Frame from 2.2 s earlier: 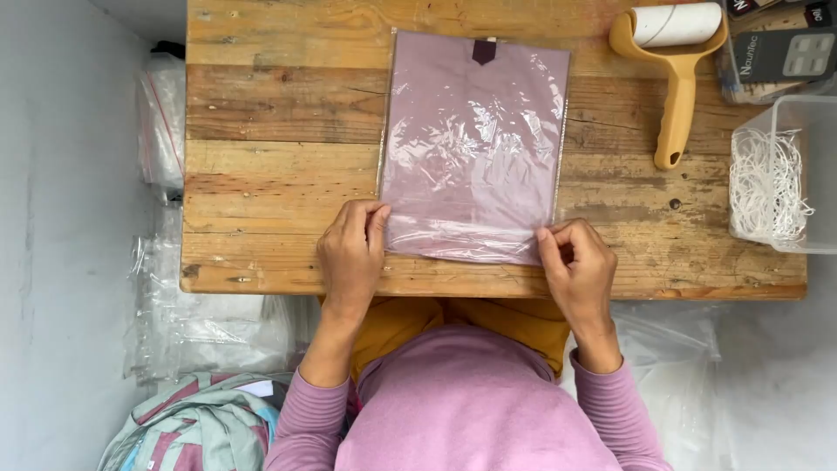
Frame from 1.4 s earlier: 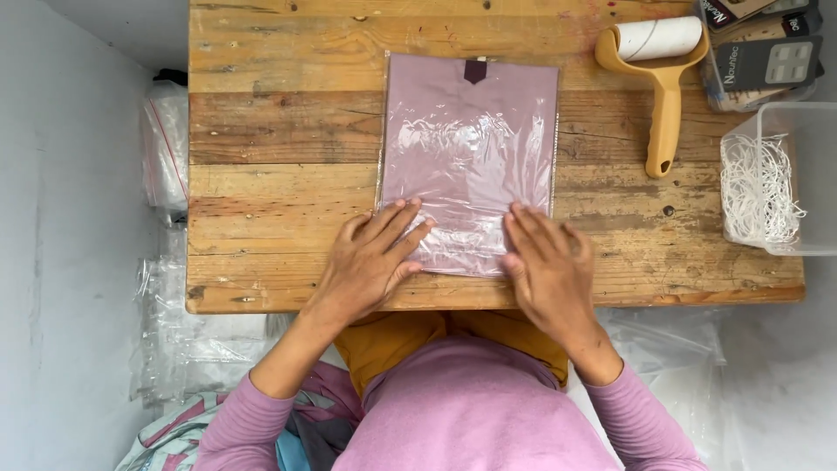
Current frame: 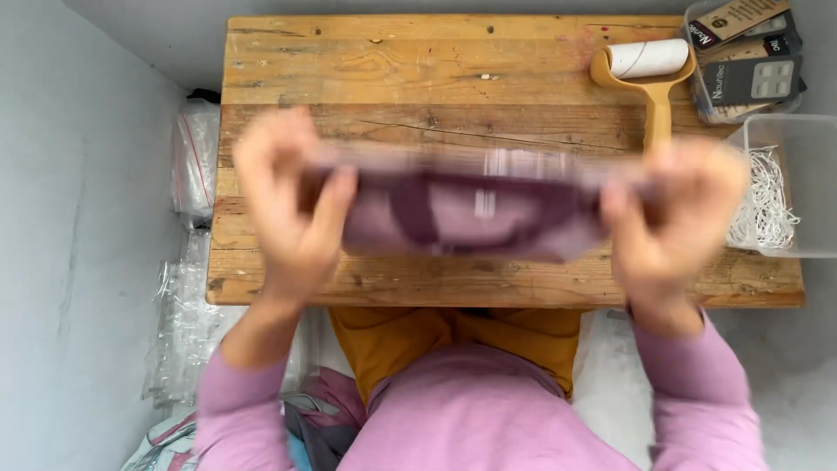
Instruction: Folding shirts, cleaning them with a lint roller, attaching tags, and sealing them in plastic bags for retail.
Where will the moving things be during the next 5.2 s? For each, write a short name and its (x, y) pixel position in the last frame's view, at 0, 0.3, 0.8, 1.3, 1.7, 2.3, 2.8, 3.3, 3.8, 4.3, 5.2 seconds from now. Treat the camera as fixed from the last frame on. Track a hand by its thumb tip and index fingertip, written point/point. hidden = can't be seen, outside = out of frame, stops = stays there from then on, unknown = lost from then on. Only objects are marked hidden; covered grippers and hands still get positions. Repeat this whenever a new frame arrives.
folded pink shirt in clear plastic bag: (471, 207) (462, 158) (463, 183) (465, 172) (439, 173) (149, 162) (223, 175) (190, 193) stops
pink shirt with maroon collar: hidden hidden hidden hidden hidden hidden hidden outside outside outside (395, 369)
left hand: (341, 170)/(293, 124) (394, 57)/(365, 22) (461, 97)/(447, 63) (418, 180)/(376, 148) (389, 185)/(378, 179) (102, 214)/(109, 174) (189, 207)/(190, 174) (210, 334)/(202, 324) outside outside (330, 420)/(341, 395)
right hand: (622, 182)/(648, 203) (542, 60)/(559, 36) (465, 102)/(480, 73) (512, 118)/(513, 89) (564, 196)/(564, 178) (591, 223)/(588, 212) (600, 213)/(599, 204) (449, 224)/(449, 221) (295, 401)/(286, 419) outside (484, 326)/(471, 313)

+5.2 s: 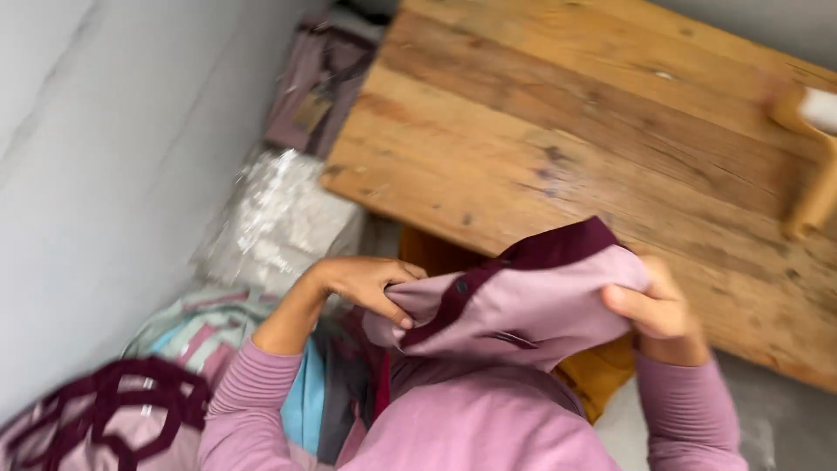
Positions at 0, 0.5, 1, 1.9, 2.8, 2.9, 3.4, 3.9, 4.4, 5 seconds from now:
pink shirt with maroon collar: (510, 301) (803, 268) (656, 135) (693, 127) (693, 127) (693, 127) (643, 124) (651, 132) (639, 139) (657, 123)
yellow-handled lint roller: (813, 144) (813, 144) (813, 144) (813, 149) (792, 230) (710, 220) (515, 155) (745, 270) (541, 207) (547, 151)
left hand: (409, 330)/(420, 314) (582, 312)/(614, 288) (439, 164)/(458, 130) (586, 98)/(607, 75) (672, 55)/(697, 26) (557, 57)/(559, 56) (455, 114)/(462, 95) (466, 117)/(474, 96) (461, 118)/(467, 108) (462, 169)/(471, 91)

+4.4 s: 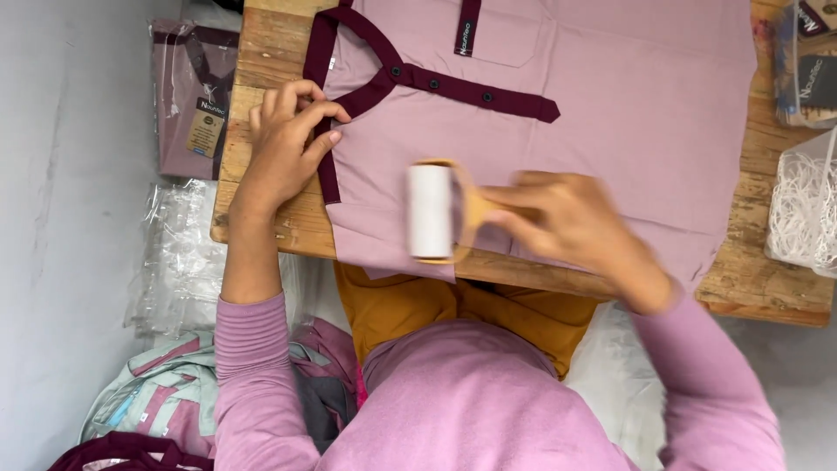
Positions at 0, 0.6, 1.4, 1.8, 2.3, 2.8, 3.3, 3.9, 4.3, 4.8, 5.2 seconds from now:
pink shirt with maroon collar: (530, 124) (541, 106) (536, 129) (531, 124) (519, 133) (523, 127) stops
yellow-handled lint roller: (452, 211) (471, 139) (541, 212) (745, 191) outside (666, 90) outside (756, 115) outside (749, 212) outside
left hand: (342, 135)/(345, 123) (355, 196)/(337, 110) (363, 210)/(338, 142) (326, 122)/(320, 86) outside outside outside outside outside outside outside
right hand: (490, 217)/(471, 192) (486, 149)/(471, 134) (556, 227)/(538, 201) (800, 220)/(782, 187) outside (709, 119)/(696, 95) outside (758, 179)/(760, 137) (715, 51)/(714, 19) (734, 281)/(740, 237) (731, 31)/(739, 4)

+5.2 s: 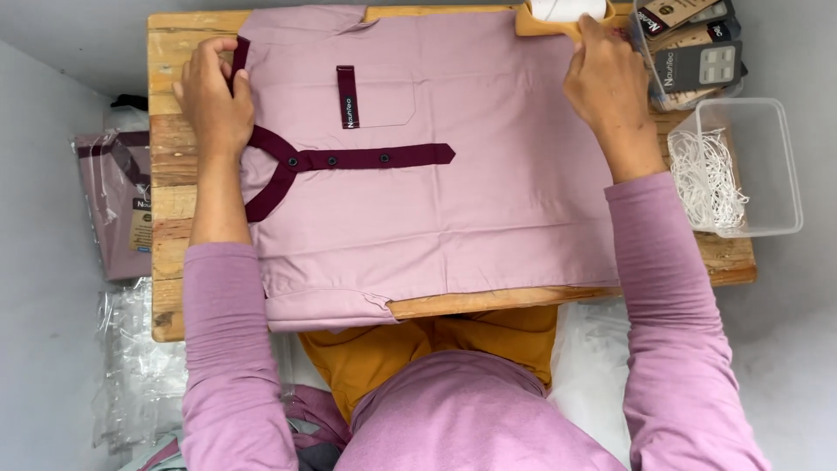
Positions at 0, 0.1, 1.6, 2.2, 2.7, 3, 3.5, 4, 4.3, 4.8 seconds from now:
yellow-handled lint roller: (568, 18) (570, 40) (518, 260) (445, 244) (322, 244) (373, 242) (475, 226) (451, 238) (359, 224) (668, 245)
left hand: (241, 76)/(235, 49) (242, 74)/(235, 48) (230, 119)/(220, 97) (237, 124)/(222, 95) stops
right hand: (585, 51)/(583, 28) (588, 72)/(584, 48) (576, 294)/(551, 261) (497, 254)/(463, 242) (355, 246)/(337, 237) (412, 246)/(390, 236) (520, 252)/(499, 232) (502, 241)/(472, 232) (407, 226)/(377, 220) (734, 256)/(706, 238)

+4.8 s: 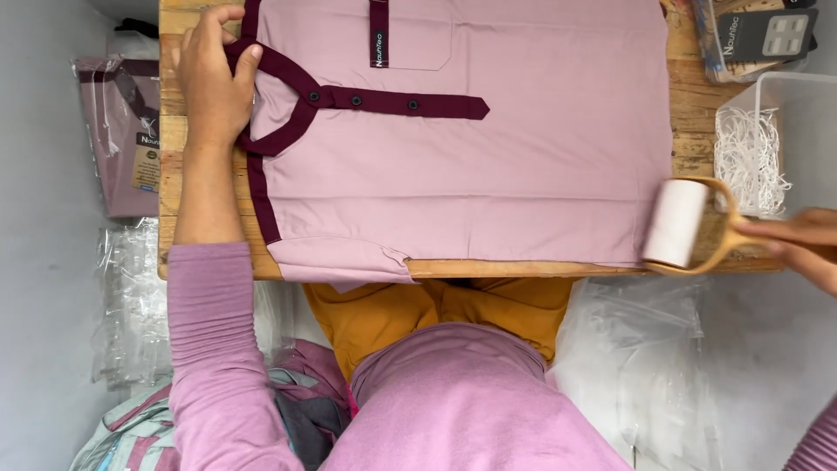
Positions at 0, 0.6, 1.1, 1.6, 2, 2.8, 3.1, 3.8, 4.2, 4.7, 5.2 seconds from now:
pink shirt with maroon collar: (460, 124) (464, 125) (468, 127) (469, 178) (484, 168) (462, 171) (464, 168) stops
yellow-handled lint roller: (700, 228) (481, 222) (650, 202) (646, 246) (383, 104) outside outside (400, 89) (654, 111) (546, 83) (579, 68)
left hand: (257, 51)/(243, 18) (261, 119)/(230, 62) (275, 166)/(243, 114) (265, 269)/(229, 226) (267, 87)/(257, 65) (262, 87)/(294, 66) (267, 91)/(302, 65) (276, 82)/(276, 17) stops
right hand: (771, 243)/(742, 223) (531, 230)/(505, 213) (673, 249)/(685, 202) (657, 282)/(681, 283) (435, 161)/(397, 110) (352, 24)/outside (404, 37)/outside (447, 88)/(428, 77) (712, 112)/(699, 92) (589, 82)/(574, 62) (628, 63)/(608, 49)

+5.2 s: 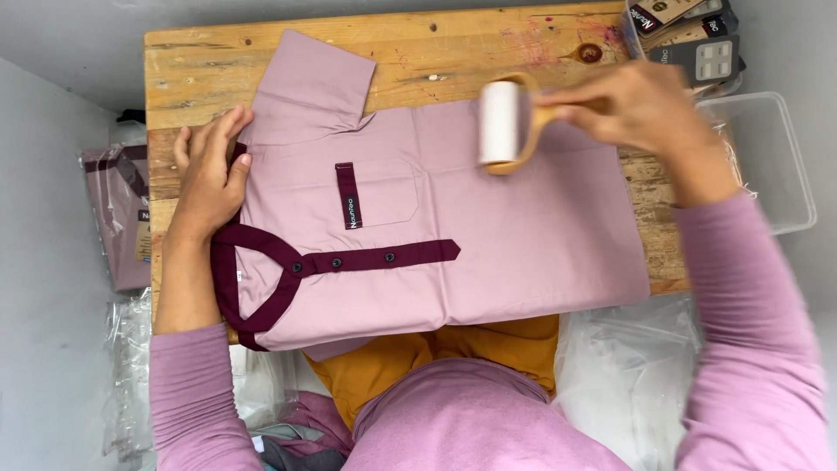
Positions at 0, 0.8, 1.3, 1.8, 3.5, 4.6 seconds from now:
pink shirt with maroon collar: (432, 216) (430, 212) (434, 216) (428, 217) outside (419, 125)
yellow-handled lint roller: (518, 120) (378, 238) (636, 213) (483, 205) hidden (611, 115)
left hand: (245, 159)/(241, 110) (257, 202)/(257, 169) (255, 201)/(257, 167) (254, 200)/(255, 167) (139, 3)/outside (314, 267)/(310, 268)
right hand: (559, 113)/(542, 101) (425, 243)/(401, 227) (689, 222)/(663, 196) (529, 209)/(505, 190) outside (585, 165)/(595, 164)

